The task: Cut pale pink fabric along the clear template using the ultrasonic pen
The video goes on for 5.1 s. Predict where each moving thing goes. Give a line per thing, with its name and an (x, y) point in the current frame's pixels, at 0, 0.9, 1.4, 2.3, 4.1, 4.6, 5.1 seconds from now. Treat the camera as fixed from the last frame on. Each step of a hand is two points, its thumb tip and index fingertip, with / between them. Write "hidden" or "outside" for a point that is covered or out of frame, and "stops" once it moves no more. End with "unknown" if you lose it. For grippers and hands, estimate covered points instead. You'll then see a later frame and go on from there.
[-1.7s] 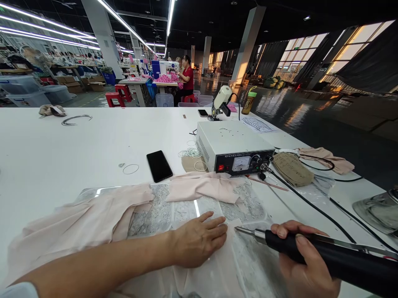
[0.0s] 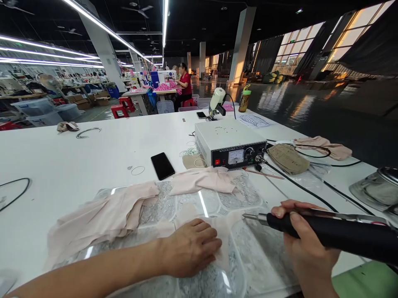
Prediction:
black ultrasonic cutting pen: (323, 230) (357, 252) (363, 262) (369, 282) hidden hidden (298, 245)
pale pink fabric piece: (199, 240) (191, 227) (194, 229) (197, 228) (197, 240) stops
left hand: (214, 258)/(218, 250) (217, 236)/(221, 237) (221, 239)/(228, 241) (238, 255)/(243, 243) (238, 264)/(245, 247) stops
right hand: (290, 211)/(297, 207) (309, 230)/(314, 226) (316, 239)/(321, 234) (332, 254)/(333, 251) unknown

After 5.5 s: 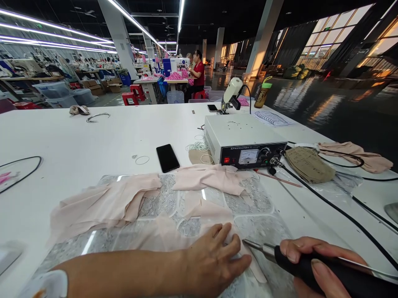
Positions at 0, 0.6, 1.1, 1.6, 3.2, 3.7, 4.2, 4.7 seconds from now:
black ultrasonic cutting pen: (319, 270) (316, 264) (307, 255) (307, 253) outside outside outside outside
pale pink fabric piece: (196, 240) (197, 238) (196, 237) (195, 239) (209, 229) (210, 246) (202, 249) (203, 251)
left hand: (238, 276)/(248, 255) (236, 275)/(247, 256) (238, 275)/(247, 257) (237, 274)/(245, 256) (232, 207)/(227, 202) (232, 239)/(235, 236) (230, 253)/(229, 246) (226, 251)/(224, 246)
right hand: (310, 253)/(321, 255) (304, 246)/(317, 250) (291, 238)/(302, 241) (290, 234)/(299, 233) outside/(389, 297) outside outside/(365, 285) (352, 297)/(353, 281)

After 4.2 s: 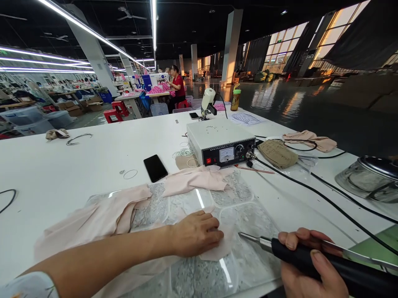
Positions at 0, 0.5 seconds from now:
black ultrasonic cutting pen: (317, 263) (303, 255)
right hand: (313, 249)/(314, 238) (305, 249)/(306, 238)

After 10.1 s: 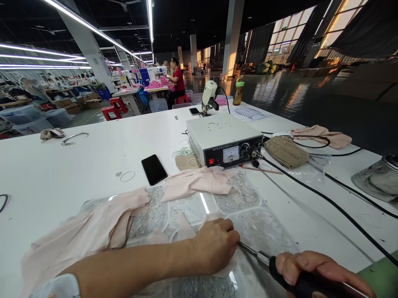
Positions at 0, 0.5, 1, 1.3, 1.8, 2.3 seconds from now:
left hand: (234, 244)/(233, 246) (229, 241)/(230, 250) (225, 248)/(232, 258) (227, 246)/(230, 256) (231, 252)/(238, 256) (232, 261)/(236, 264)

